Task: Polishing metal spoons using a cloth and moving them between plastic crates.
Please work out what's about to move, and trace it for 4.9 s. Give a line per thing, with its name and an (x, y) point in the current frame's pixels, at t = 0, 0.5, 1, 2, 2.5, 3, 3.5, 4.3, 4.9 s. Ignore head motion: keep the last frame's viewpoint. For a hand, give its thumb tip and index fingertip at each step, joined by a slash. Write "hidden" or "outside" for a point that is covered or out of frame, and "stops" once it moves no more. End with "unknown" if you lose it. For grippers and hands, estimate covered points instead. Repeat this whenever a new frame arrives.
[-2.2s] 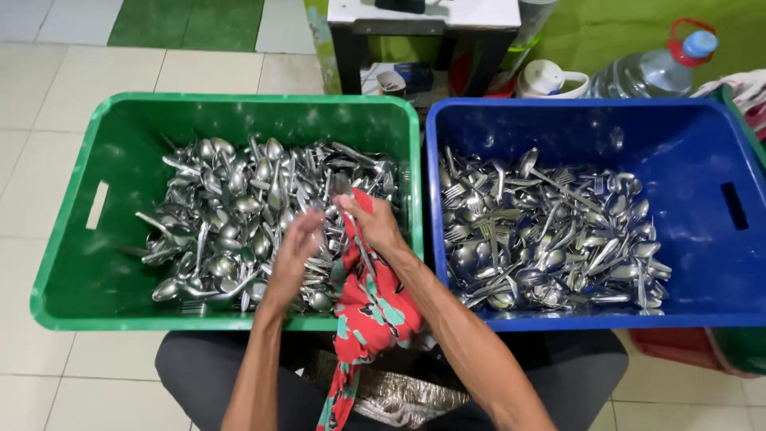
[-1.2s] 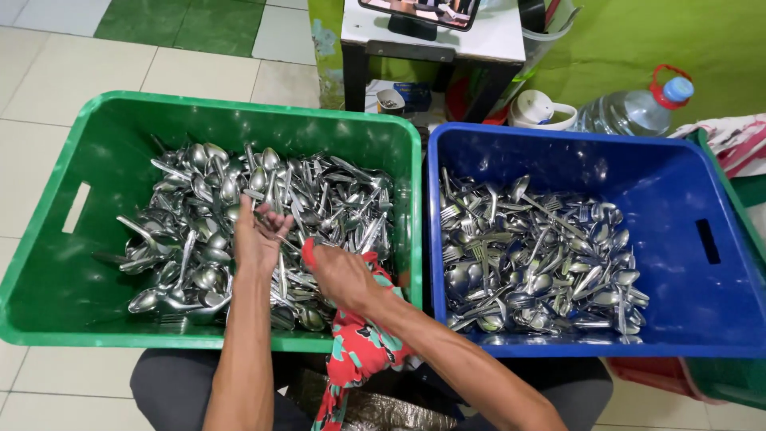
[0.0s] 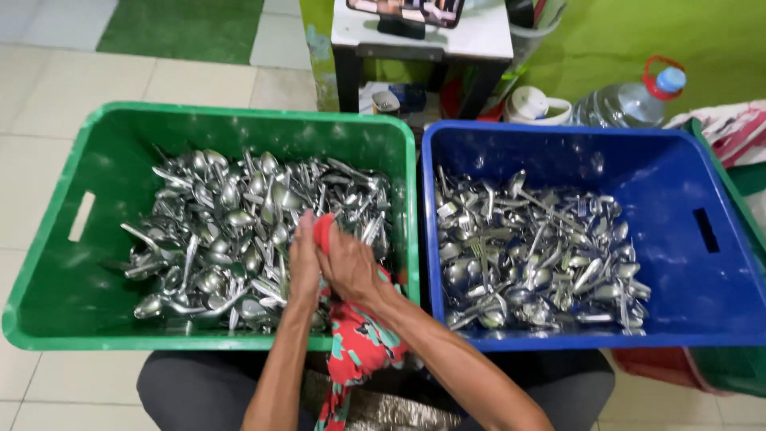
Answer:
metal spoon: hidden (313, 239) (356, 185) (318, 227) (313, 244) (320, 259) (319, 272) (292, 266) (297, 257)
left hand: (312, 216)/(318, 210) (302, 217)/(313, 222) (330, 233)/(359, 230) (307, 248)/(322, 259) (307, 264)/(314, 253) (317, 277)/(312, 256) (298, 228)/(317, 219) (248, 212)/(272, 207) (267, 238)/(284, 231)
right hand: (310, 248)/(325, 239) (315, 262)/(320, 275) (346, 221)/(347, 233) (321, 234)/(320, 229) (320, 229)/(319, 210) (320, 232)/(332, 212) (326, 242)/(325, 244) (298, 291)/(313, 301) (313, 252)/(324, 276)

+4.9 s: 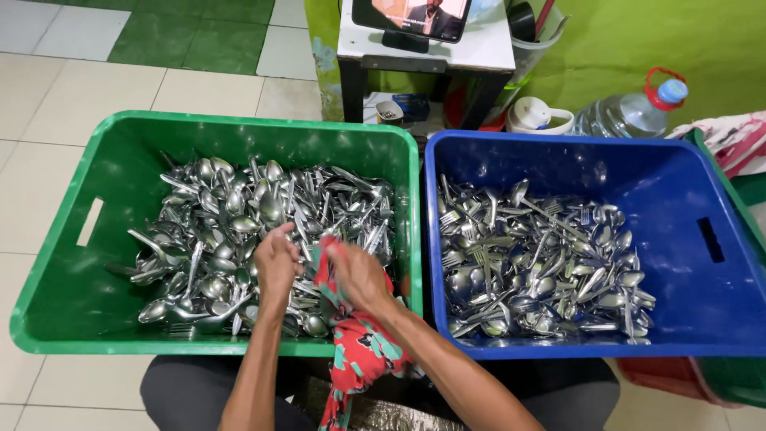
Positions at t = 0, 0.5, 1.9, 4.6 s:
red floral cloth: (363, 346) (366, 342) (365, 350) (569, 377)
metal spoon: (304, 256) (326, 255) (343, 300) hidden
left hand: (275, 237)/(291, 230) (314, 274)/(328, 268) (328, 241)/(352, 242) outside/(562, 370)
right hand: (320, 251)/(331, 275) (340, 236)/(341, 232) (311, 282)/(320, 297) (670, 307)/(697, 329)

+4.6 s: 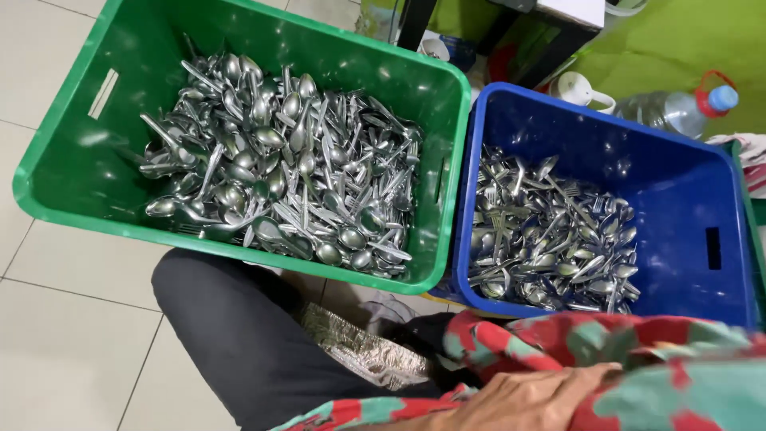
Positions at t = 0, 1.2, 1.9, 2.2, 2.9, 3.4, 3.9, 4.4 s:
red floral cloth: (598, 357) (434, 267) (456, 272) (448, 269) (417, 285) (435, 274) (435, 280) (436, 281)
large round metal spoon: hidden hidden (337, 165) (333, 172) (308, 175) (328, 182) (308, 165) (306, 132)
left hand: outside/(609, 350) (347, 211)/(343, 202) (324, 145)/(322, 157) (329, 149)/(325, 164) (299, 140)/(304, 159) (325, 154)/(322, 176) (305, 131)/(305, 141) (320, 166)/(336, 166)
right hand: (722, 311)/(756, 335) (416, 148)/(407, 170) (358, 170)/(353, 168) (341, 194)/(353, 187) (343, 196)/(343, 205) (329, 213)/(344, 206) (342, 224)/(356, 235) (362, 192)/(346, 193)

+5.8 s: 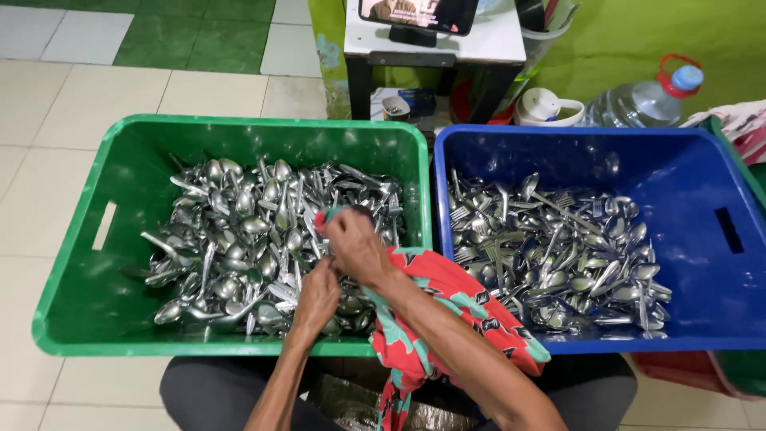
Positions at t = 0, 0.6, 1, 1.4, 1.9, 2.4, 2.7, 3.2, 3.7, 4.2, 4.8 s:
red floral cloth: (437, 311) (440, 312) (429, 314) (414, 310) (407, 320) (417, 324) (419, 320) (423, 322) (415, 324) (424, 326) (416, 326)
large round metal spoon: (347, 227) (354, 228) (352, 231) (352, 228) (348, 215) (324, 223) (323, 219) (328, 244) (342, 247) (321, 246) (281, 219)
left hand: (333, 266)/(342, 276) (333, 273)/(336, 262) (339, 267)/(337, 270) (338, 265)/(340, 272) (334, 258)/(338, 260) (317, 255)/(321, 256) (317, 258)/(328, 268) (329, 270)/(336, 275) (340, 271)/(338, 257) (310, 218)/(325, 216) (246, 194)/(272, 194)
right hand: (335, 230)/(335, 231) (332, 243)/(336, 244) (365, 217)/(361, 215) (377, 213)/(375, 211) (350, 232)/(342, 236) (355, 226)/(352, 216) (333, 232)/(325, 219) (335, 232)/(326, 228) (347, 235)/(356, 228) (333, 237)/(339, 236) (315, 249)/(313, 241)

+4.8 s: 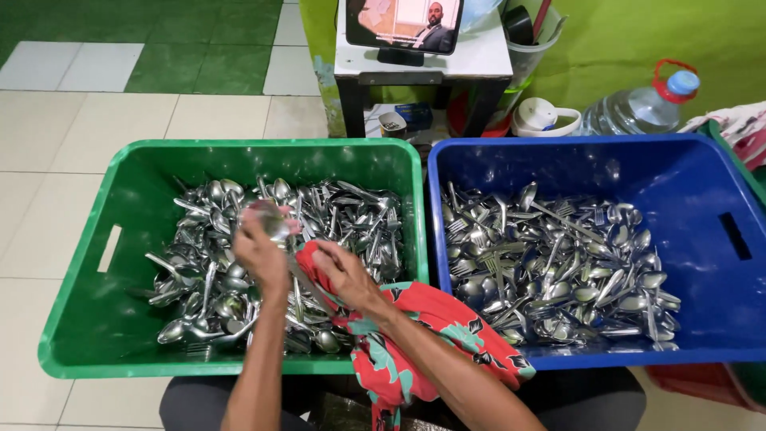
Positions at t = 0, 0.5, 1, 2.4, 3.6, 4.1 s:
red floral cloth: (413, 338) (417, 336) (410, 336) (402, 323) (395, 319) (411, 326)
large round metal spoon: (278, 232) (228, 244) (297, 241) (583, 250) stops
metal spoon: hidden hidden hidden hidden (310, 251) (325, 263)
left hand: (243, 208)/(268, 207) (206, 234)/(222, 238) (322, 230)/(311, 223) unknown
right hand: (311, 261)/(309, 253) (304, 308)/(317, 310) (330, 263)/(334, 271) (388, 229)/(395, 227) (350, 217)/(354, 200) (336, 246)/(337, 244)

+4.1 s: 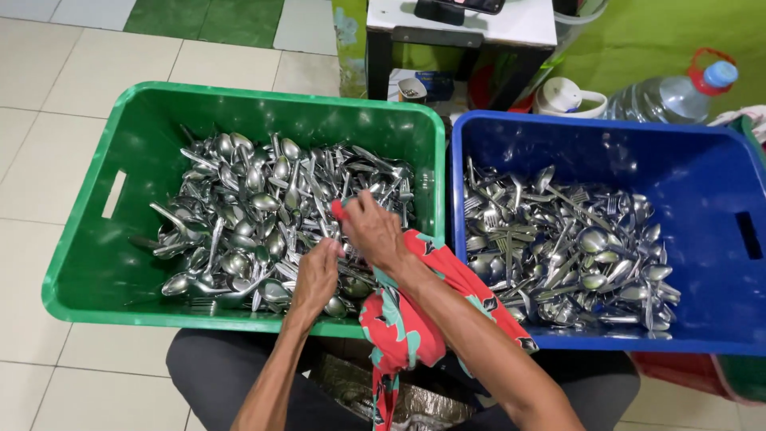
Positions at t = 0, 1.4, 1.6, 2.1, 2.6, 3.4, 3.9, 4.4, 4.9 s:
metal spoon: (336, 237) (338, 221) (338, 232) (338, 230) (331, 237) (351, 244) (347, 238) (388, 197) (337, 274)
left hand: (331, 247)/(342, 260) (322, 248)/(342, 257) (327, 249)/(340, 256) (321, 244)/(336, 255) (324, 249)/(335, 262) (347, 258)/(344, 263) (342, 259)/(341, 247) (386, 249)/(360, 251) (334, 202)/(331, 197)
right hand: (347, 220)/(349, 218) (364, 209)/(361, 204) (363, 207)/(359, 202) (353, 207)/(349, 207) (341, 229)/(335, 227) (370, 204)/(365, 207) (333, 231)/(341, 243) (371, 192)/(371, 213) (323, 265)/(331, 274)

